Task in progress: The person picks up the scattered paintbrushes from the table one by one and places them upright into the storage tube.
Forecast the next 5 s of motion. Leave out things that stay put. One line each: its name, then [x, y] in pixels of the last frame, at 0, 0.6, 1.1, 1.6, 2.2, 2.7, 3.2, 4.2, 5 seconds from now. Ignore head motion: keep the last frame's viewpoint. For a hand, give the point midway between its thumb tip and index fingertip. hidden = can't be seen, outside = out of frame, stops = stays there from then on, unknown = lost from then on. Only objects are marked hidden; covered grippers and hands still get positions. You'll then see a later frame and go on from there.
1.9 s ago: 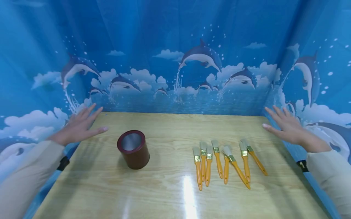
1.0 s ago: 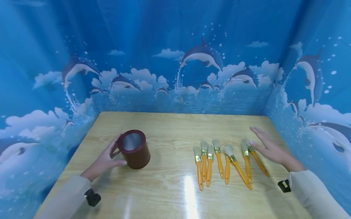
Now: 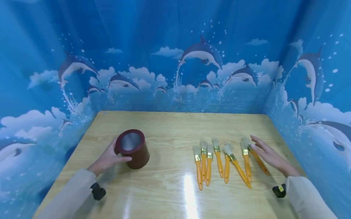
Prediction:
orange-handled paintbrush: [257, 157] [257, 157] [257, 157] [256, 157] [257, 156] [253, 143] [228, 130] [155, 124] [138, 135]
right hand: [252, 140] [253, 145] [252, 148] [251, 149] [254, 150] [251, 133] [228, 124] [157, 120] [137, 129]

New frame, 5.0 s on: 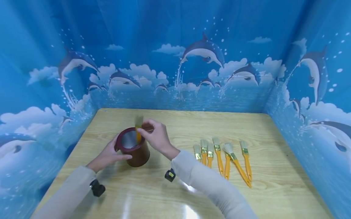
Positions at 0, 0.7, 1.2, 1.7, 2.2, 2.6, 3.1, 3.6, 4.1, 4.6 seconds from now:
orange-handled paintbrush: [139, 133] [134, 140] stops
orange-handled paintbrush: [247, 160] [247, 160] [247, 160] [247, 160] [247, 160] [247, 160] [247, 160] [247, 157] [247, 158] [245, 152]
right hand: [138, 128] [156, 125] [187, 129] [218, 135] [242, 142] [247, 148] [245, 152] [244, 152] [245, 152] [242, 144]

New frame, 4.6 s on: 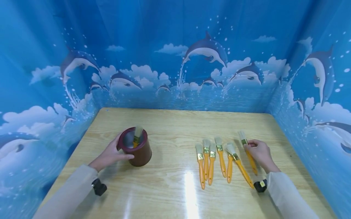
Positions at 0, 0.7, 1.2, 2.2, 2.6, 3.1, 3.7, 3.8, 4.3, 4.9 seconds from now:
orange-handled paintbrush: [248, 153] [219, 141] [194, 134] [152, 116] [142, 123] [140, 134] [129, 142] stops
right hand: [245, 145] [218, 132] [193, 127] [153, 111] [143, 118] [140, 126] [178, 123] [185, 124] [214, 130] [234, 140]

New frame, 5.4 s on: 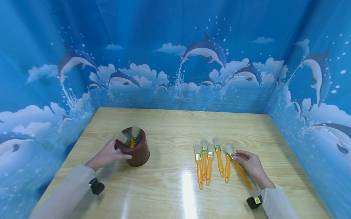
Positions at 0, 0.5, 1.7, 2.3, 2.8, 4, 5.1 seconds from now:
orange-handled paintbrush: [239, 167] [238, 167] [228, 155] [196, 138] [171, 127] [140, 125] [127, 144]
right hand: [234, 154] [232, 158] [224, 144] [197, 130] [172, 120] [138, 121] [174, 127]

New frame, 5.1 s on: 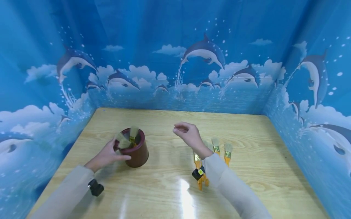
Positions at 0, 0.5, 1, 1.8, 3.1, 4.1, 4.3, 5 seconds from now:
orange-handled paintbrush: [227, 162] [227, 162] [227, 162] [226, 163] [226, 156] [195, 137] [185, 132] [153, 123]
right hand: [173, 127] [198, 134] [222, 141] [228, 153] [227, 147] [197, 128] [186, 124] [154, 118]

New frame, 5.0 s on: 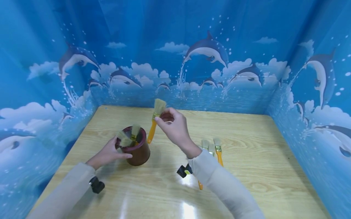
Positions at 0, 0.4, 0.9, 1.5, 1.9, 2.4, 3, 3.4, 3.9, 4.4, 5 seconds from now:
orange-handled paintbrush: [155, 122] [143, 121] [140, 129] [140, 138] stops
right hand: [156, 116] [143, 116] [140, 126] [153, 125] [174, 128] [197, 133] [221, 140] [221, 145] [218, 149] [218, 149] [222, 149]

